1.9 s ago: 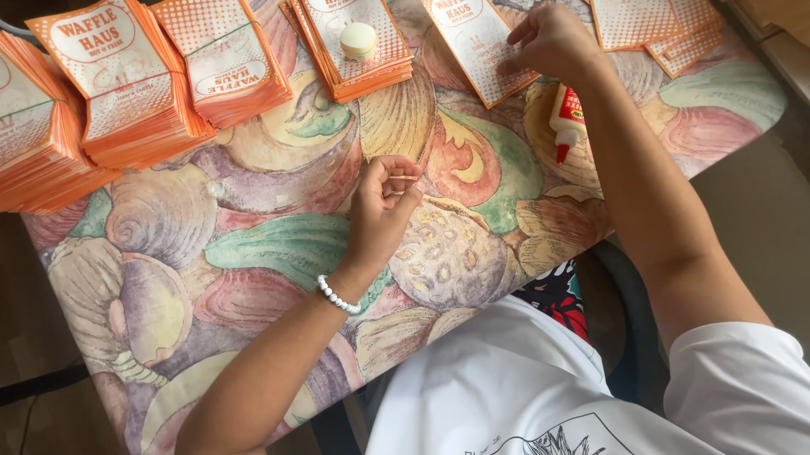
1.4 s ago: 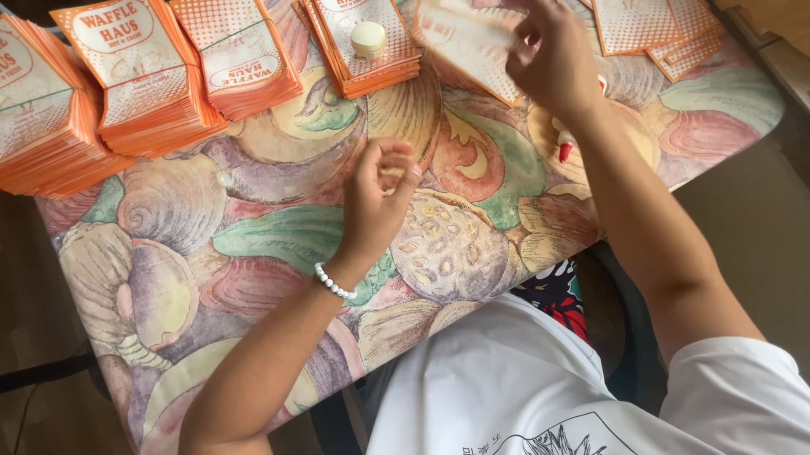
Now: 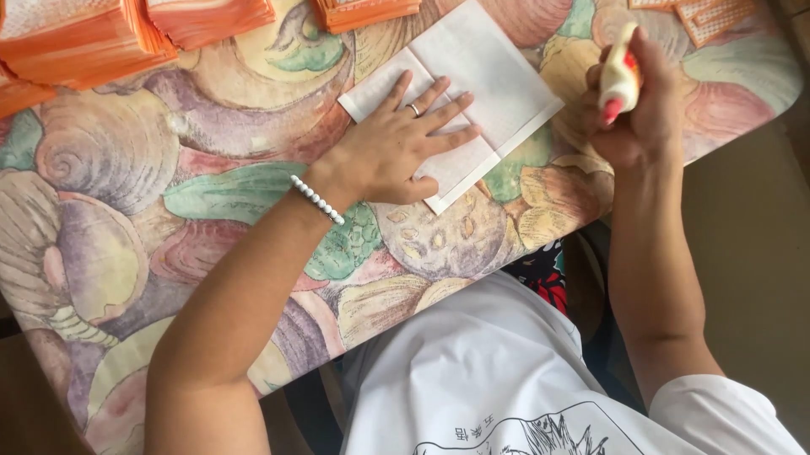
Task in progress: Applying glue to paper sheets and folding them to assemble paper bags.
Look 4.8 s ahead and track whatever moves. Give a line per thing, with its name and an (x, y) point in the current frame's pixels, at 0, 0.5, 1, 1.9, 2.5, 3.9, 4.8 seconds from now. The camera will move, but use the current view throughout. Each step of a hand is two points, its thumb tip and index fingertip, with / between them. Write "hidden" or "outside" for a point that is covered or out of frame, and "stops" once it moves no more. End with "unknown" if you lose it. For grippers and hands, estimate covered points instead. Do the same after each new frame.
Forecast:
white glue bottle with red label and nozzle: (620, 76) (569, 156) (497, 188) (534, 167) (523, 174) (563, 135) (643, 109)
left hand: (438, 184)/(479, 129) (434, 203)/(480, 130) (452, 207)/(478, 129) (438, 200)/(479, 129) (443, 201)/(477, 128) (441, 201)/(481, 127) (446, 183)/(463, 145)
right hand: (633, 33)/(607, 55) (541, 158)/(565, 143) (468, 196)/(484, 178) (508, 162)/(532, 144) (497, 169)/(512, 170) (548, 120)/(552, 139) (661, 97)/(636, 111)

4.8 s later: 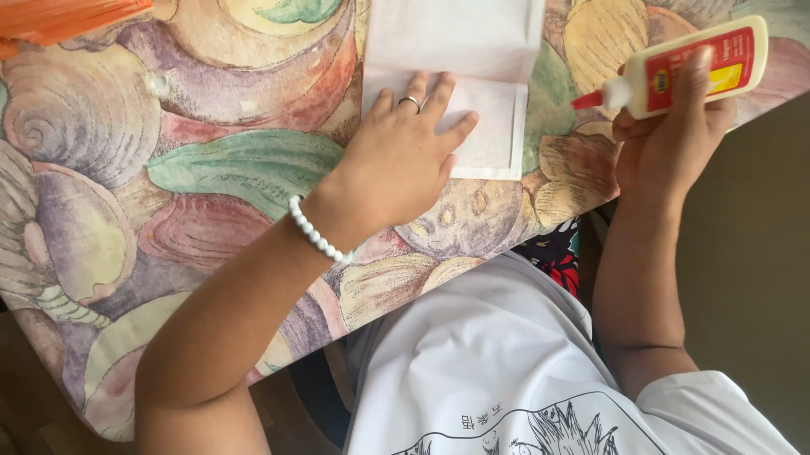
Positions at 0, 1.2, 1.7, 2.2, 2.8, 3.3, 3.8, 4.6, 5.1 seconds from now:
orange and white paper bag sheet: (448, 76) (428, 97) (428, 98) (430, 97) (428, 97) (430, 99) (432, 97) (455, 95) (485, 169)
white glue bottle with red label and nozzle: (683, 71) (530, 171) (539, 165) (571, 136) (584, 131) (640, 85) (650, 26) (629, 7) (629, 7)
left hand: (454, 156)/(473, 113) (447, 201)/(465, 147) (445, 199)/(465, 148) (446, 200)/(466, 146) (445, 199)/(465, 145) (444, 200)/(464, 147) (445, 198)/(463, 149) (431, 208)/(464, 194) (358, 73)/(415, 120)
right hand: (707, 55)/(672, 73) (491, 176)/(510, 166) (502, 162)/(522, 160) (531, 132)/(550, 127) (542, 125)/(629, 66) (600, 72)/(616, 79) (625, 20)/(630, 34) (495, 103)/outside (515, 144)/(512, 109)

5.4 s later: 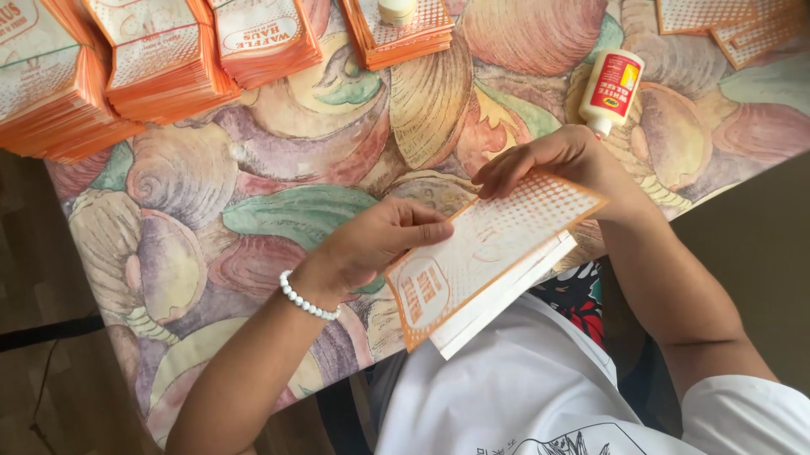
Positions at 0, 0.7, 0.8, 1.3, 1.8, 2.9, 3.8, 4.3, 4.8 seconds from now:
orange and white paper bag sheet: (491, 255) (499, 187) (508, 184) (520, 217) (512, 238) (546, 203) (531, 188) (490, 200) (472, 193)
left hand: (447, 230)/(457, 239) (451, 217)/(456, 219) (459, 218)/(449, 165) (488, 185)/(491, 171) (478, 192)/(482, 179) (484, 180)/(471, 195) (451, 162)/(452, 160) (410, 175)/(415, 174) (438, 268)/(430, 203)
right hand: (524, 215)/(503, 195) (530, 164)/(582, 72) (532, 170)/(587, 78) (569, 188)/(661, 93) (555, 189)/(585, 132) (581, 216)/(609, 113) (610, 158)/(670, 95) (542, 138)/(549, 109) (436, 205)/(423, 194)

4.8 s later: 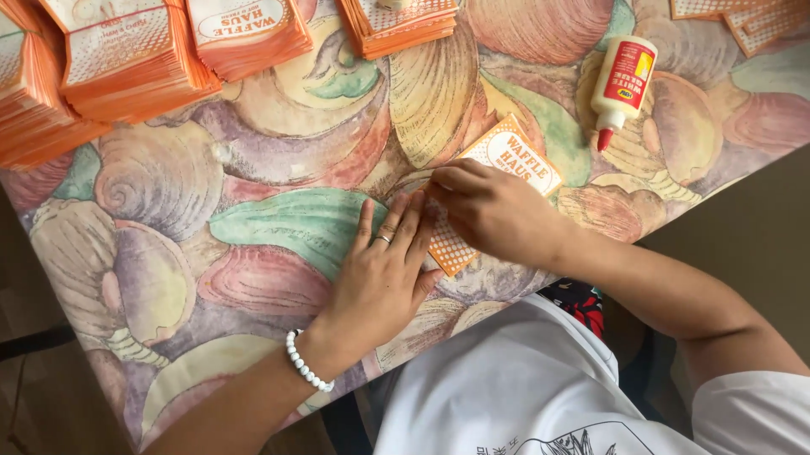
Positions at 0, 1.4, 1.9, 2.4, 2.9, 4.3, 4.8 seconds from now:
orange and white paper bag sheet: (481, 192) (470, 213) (452, 220) (402, 65) (391, 23) hidden hidden
small stack of orange and white paper bags: (747, 16) (747, 16) outside outside (484, 73) (472, 73) (373, 58)
left hand: (445, 272)/(437, 204) (452, 265)/(426, 197) (420, 247)/(396, 175) (418, 124)/(402, 94) (454, 116)/(367, 53) (456, 117)/(441, 83) (406, 87)/(385, 58)

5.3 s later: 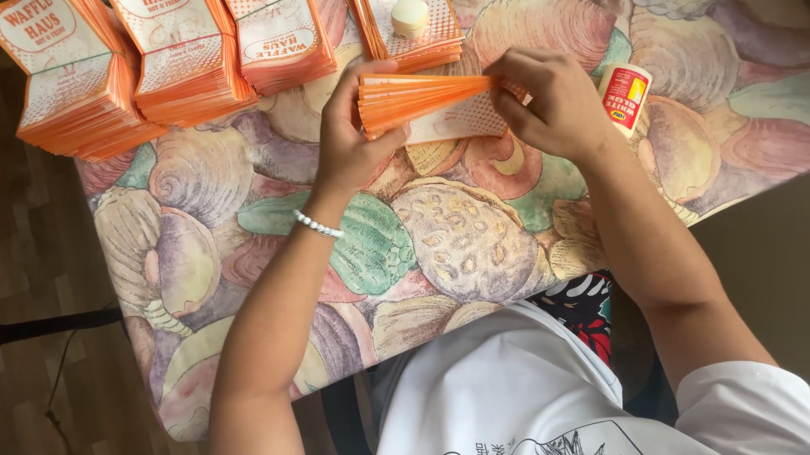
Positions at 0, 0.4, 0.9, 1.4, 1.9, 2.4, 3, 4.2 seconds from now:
small stack of orange and white paper bags: (437, 104) (448, 100) (448, 116) (465, 119) (447, 132) (443, 130) (446, 128) (453, 127)
left hand: (407, 129)/(395, 76) (406, 116)/(394, 104) (405, 115)/(379, 90) (446, 186)/(427, 109) (448, 188)/(425, 115) (451, 188)/(424, 107) (456, 151)/(458, 97) (456, 155)/(446, 106)
right hand: (504, 91)/(497, 96) (512, 103)/(500, 55) (501, 86)/(478, 72) (503, 98)/(490, 72) (496, 165)/(437, 77) (452, 94)/(445, 48) (457, 120)/(447, 71) (489, 87)/(517, 76)

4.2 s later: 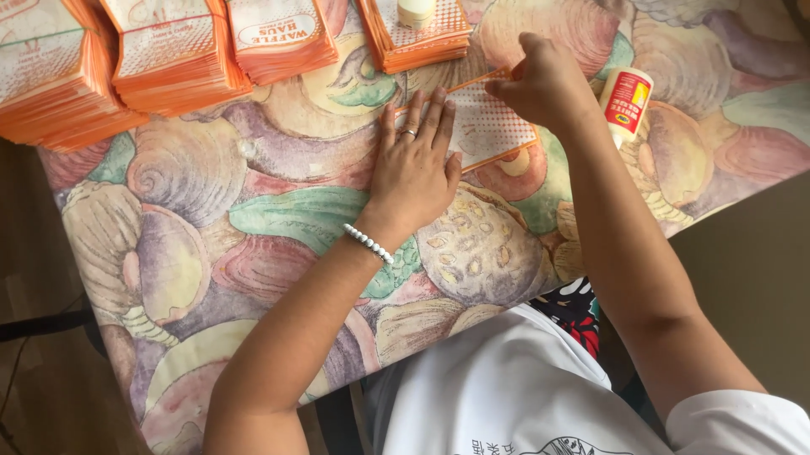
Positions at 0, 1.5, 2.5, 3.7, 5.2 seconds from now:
small stack of orange and white paper bags: (463, 126) (485, 94) outside outside outside
left hand: (461, 155)/(451, 104) (441, 111)/(427, 119) outside (586, 6)/outside (389, 68)/(379, 64)
right hand: (493, 86)/(521, 77) (532, 89)/(525, 75) outside outside (421, 34)/(416, 38)

